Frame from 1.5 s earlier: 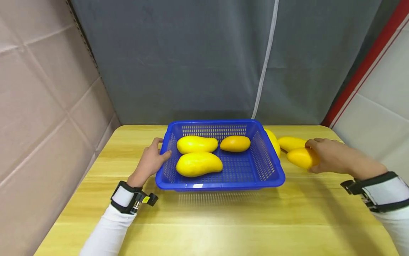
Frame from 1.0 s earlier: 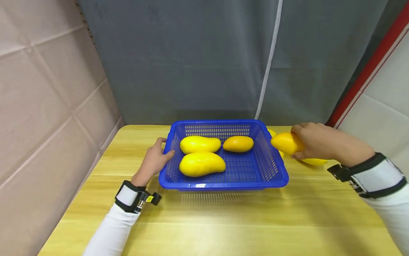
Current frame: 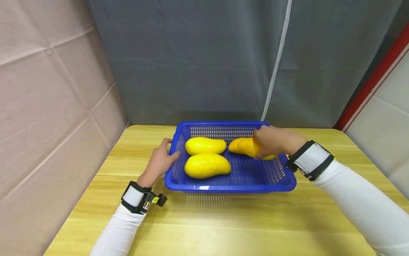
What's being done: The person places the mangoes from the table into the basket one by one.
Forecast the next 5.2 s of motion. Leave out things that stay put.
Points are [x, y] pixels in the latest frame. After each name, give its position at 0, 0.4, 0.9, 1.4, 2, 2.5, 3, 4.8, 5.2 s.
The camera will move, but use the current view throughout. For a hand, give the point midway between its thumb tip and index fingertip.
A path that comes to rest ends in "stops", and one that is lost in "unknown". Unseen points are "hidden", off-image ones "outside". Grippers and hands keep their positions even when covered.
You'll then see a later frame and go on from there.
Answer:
small orange-yellow mango: [254, 149] [248, 156] [247, 159] stops
large yellow mango: [282, 143] [282, 143] [282, 143] [282, 143] [282, 143] [282, 143] [282, 143] [280, 142] [290, 137]
right hand: [257, 153] [250, 160] [248, 165] [244, 165] [245, 159] [268, 137] [292, 138] [285, 146] [296, 136]

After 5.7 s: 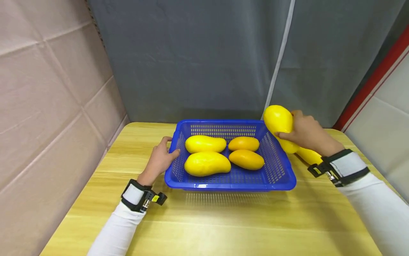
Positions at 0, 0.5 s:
large yellow mango: [281, 127] [250, 148]
right hand: [286, 124] [252, 146]

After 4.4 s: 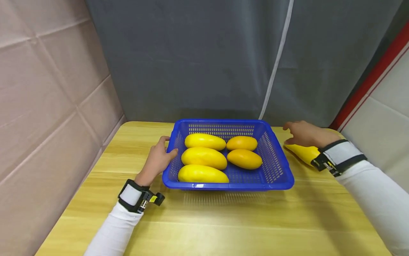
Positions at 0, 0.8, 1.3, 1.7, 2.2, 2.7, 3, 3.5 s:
large yellow mango: [307, 153] [307, 152] [305, 152] [299, 141] [290, 129] [270, 134] [261, 138] [248, 150]
right hand: [286, 137] [310, 150] [308, 151] [303, 139] [295, 129] [277, 134] [267, 139] [254, 150]

